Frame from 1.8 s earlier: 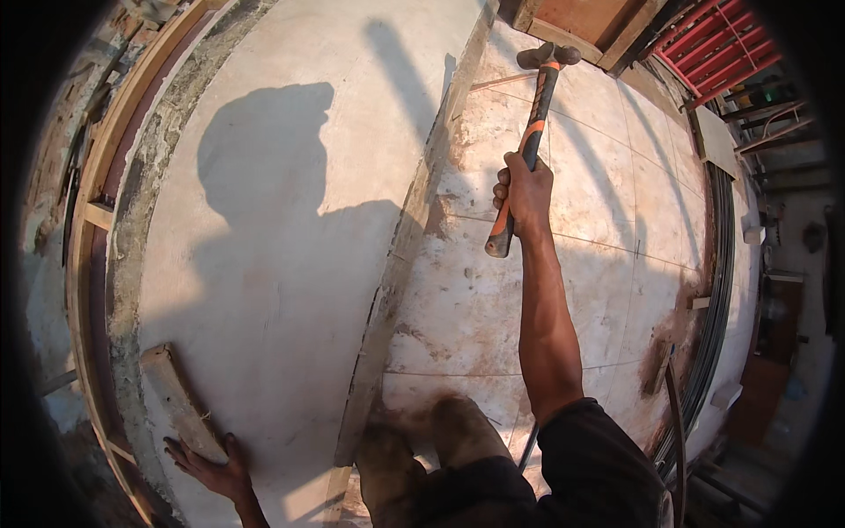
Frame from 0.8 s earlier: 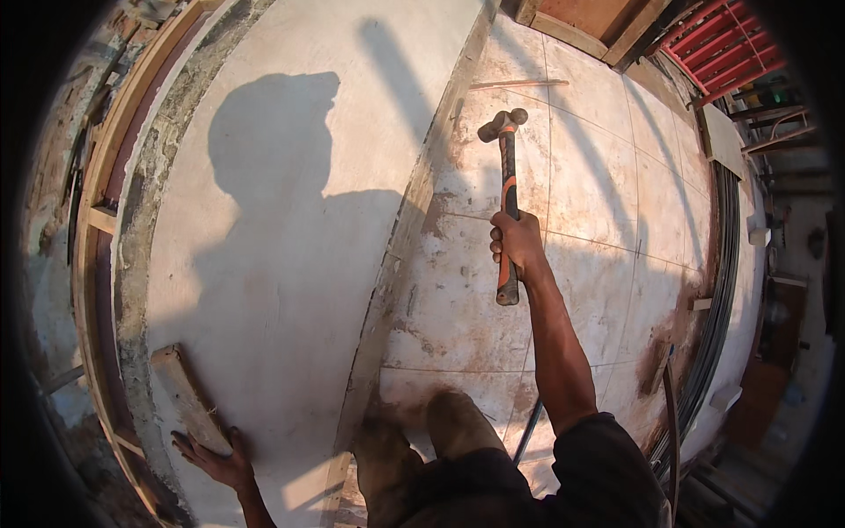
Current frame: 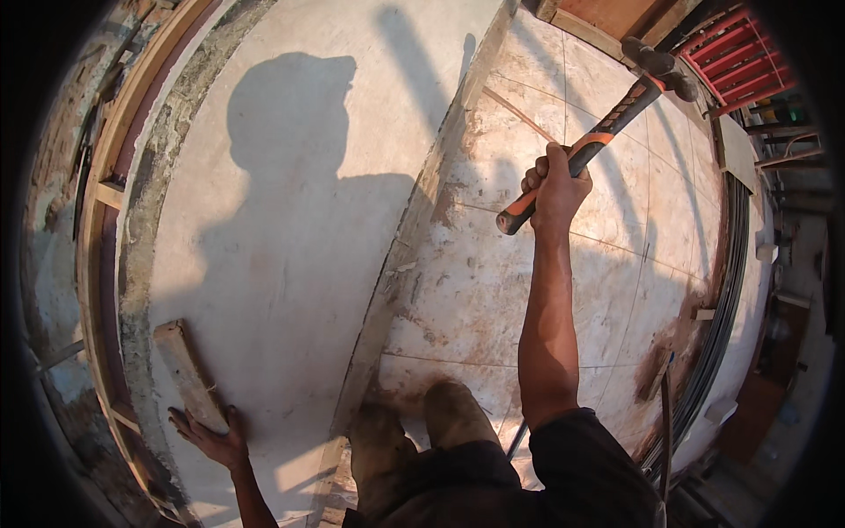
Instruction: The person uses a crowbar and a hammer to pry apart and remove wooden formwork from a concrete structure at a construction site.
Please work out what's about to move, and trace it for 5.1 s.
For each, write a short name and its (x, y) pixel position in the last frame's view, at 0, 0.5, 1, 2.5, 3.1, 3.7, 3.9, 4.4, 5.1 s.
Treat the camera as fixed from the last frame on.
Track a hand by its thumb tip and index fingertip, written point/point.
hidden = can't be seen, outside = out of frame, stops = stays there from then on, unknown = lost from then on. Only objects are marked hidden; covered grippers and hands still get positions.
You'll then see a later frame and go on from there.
hammer with orange and black handle: (597, 139) (541, 166) (515, 172) (495, 433) (492, 446) (488, 462) stops
short wooden block: (190, 376) (194, 374) (199, 373) (393, 515) (387, 521) hidden hidden hidden hidden
large white formwork panel: (284, 231) (284, 231) (284, 231) (284, 231) (284, 231) (280, 337) (278, 348) (264, 405) (266, 405)
right hand: (545, 150)/(547, 164) (507, 190)/(512, 199) (495, 201)/(501, 207) (513, 367)/(530, 355) (423, 343)/(418, 339) (410, 339)/(391, 336) (405, 356)/(387, 348) (439, 383)/(414, 372) (444, 395)/(418, 379)

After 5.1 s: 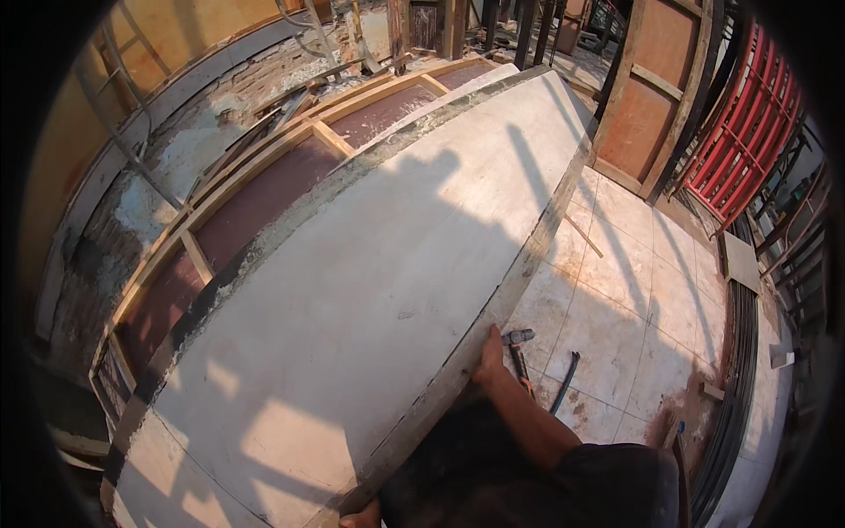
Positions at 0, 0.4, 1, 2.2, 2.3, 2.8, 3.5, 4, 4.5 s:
large white formwork panel: (370, 277) (376, 273) (383, 261) (401, 249) (402, 249) (348, 205) (353, 206) (379, 209) (374, 207)
left hand: (378, 486)/(364, 481) (368, 479)/(362, 470) (336, 485)/(339, 474) (271, 454)/(288, 444) (261, 457)/(279, 446) (159, 455)/(172, 433) (167, 367)/(172, 406) (219, 359)/(196, 378) (229, 358)/(204, 369)
right hand: (495, 325)/(473, 331) (524, 315)/(490, 311) (537, 296)/(505, 286) (518, 295)/(495, 290) (520, 293)/(496, 288) (468, 223)/(443, 219) (373, 257)/(382, 294) (438, 322)/(433, 329) (468, 391)/(466, 378)

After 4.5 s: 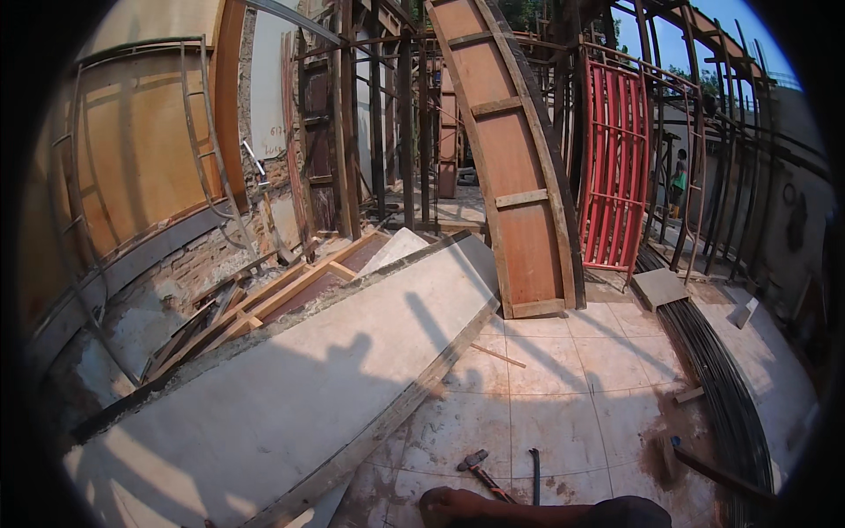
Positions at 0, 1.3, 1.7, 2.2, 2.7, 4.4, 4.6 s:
dark steel crowbar: (536, 495) outside outside (576, 524) (619, 483) (470, 210) (475, 226)
left hand: (208, 517)/(185, 526) outside outside outside (417, 503)/(403, 495) (478, 175)/(469, 195) (487, 178)/(477, 200)
right hand: (432, 509)/(428, 501) outside outside outside (613, 483)/(617, 498) (457, 232)/(460, 235) (460, 250)/(460, 249)

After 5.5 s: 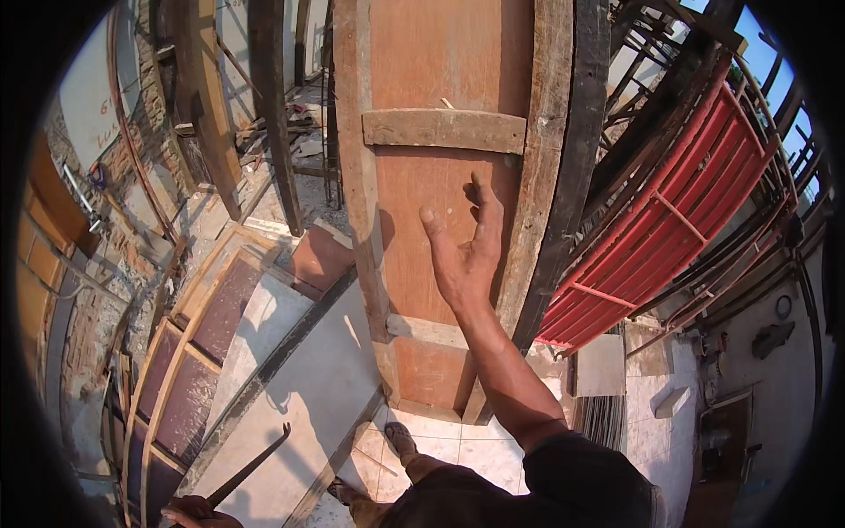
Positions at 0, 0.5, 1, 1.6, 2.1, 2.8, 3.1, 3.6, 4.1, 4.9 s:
dark steel crowbar: (231, 483) hidden hidden (253, 476) (291, 492) (405, 509) (344, 469) (345, 315) (374, 278) (358, 291)
orange plywood panel with timber frame: (444, 132) (453, 71) (500, 74) (628, 165) (633, 180) (579, 323) stops
left hand: (163, 503)/(182, 507) (200, 507)/(182, 497) (194, 487)/(196, 476) (201, 453)/(207, 446) (212, 475)/(236, 491) (431, 520)/(413, 523) (365, 458)/(345, 456) (334, 501)/(327, 505) outside (402, 526)/(404, 527)
right hand: (418, 229)/(465, 194) (588, 80)/(598, 99) (648, 120)/(662, 140) (721, 231)/(720, 234) (718, 255)/(727, 280) (391, 489)/(381, 481) (351, 469)/(365, 466) (320, 238)/(338, 261) (330, 214)/(346, 224) (294, 237)/(311, 245)

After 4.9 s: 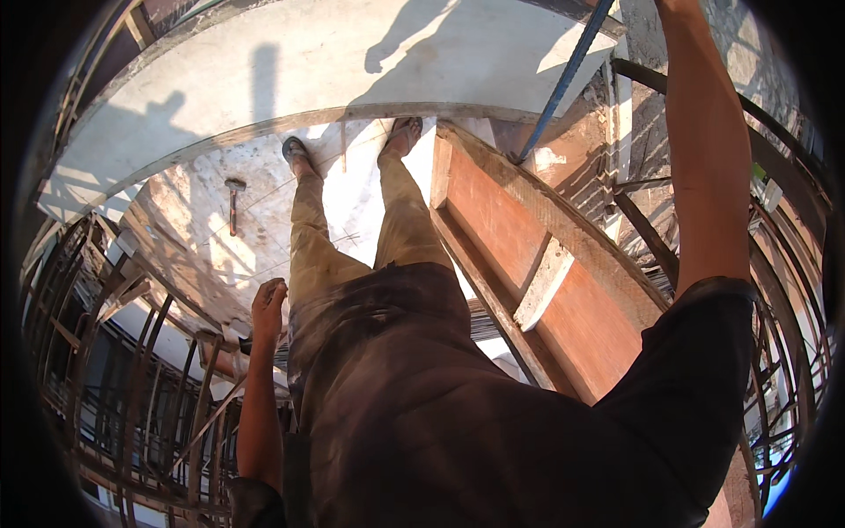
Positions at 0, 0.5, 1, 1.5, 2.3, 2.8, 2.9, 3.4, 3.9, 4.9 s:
dark steel crowbar: (588, 40) (585, 27) (659, 120) (650, 214) (618, 249) (617, 296) (613, 305) (595, 333) (635, 353) (571, 441)
left hand: (282, 286)/(283, 281) (298, 298)/(299, 294) (297, 279)/(298, 272) (287, 287)/(289, 281) (310, 259)/(312, 248) (342, 253)/(341, 236) (349, 264)/(348, 245) (506, 323)/(511, 285) (638, 369)/(654, 330) (575, 422)/(584, 410)

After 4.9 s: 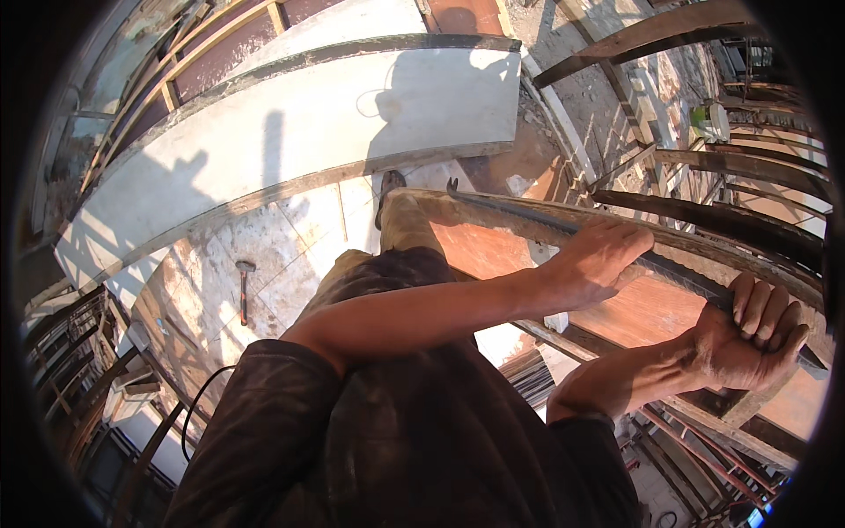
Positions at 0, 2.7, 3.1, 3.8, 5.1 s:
dark steel crowbar: (647, 260) hidden (290, 66) (333, 64) (358, 77)
left hand: (641, 270)/(637, 243) (234, 248)/(234, 254) (319, 368)/(316, 375) (300, 317)/(301, 317) (338, 93)/(327, 91)

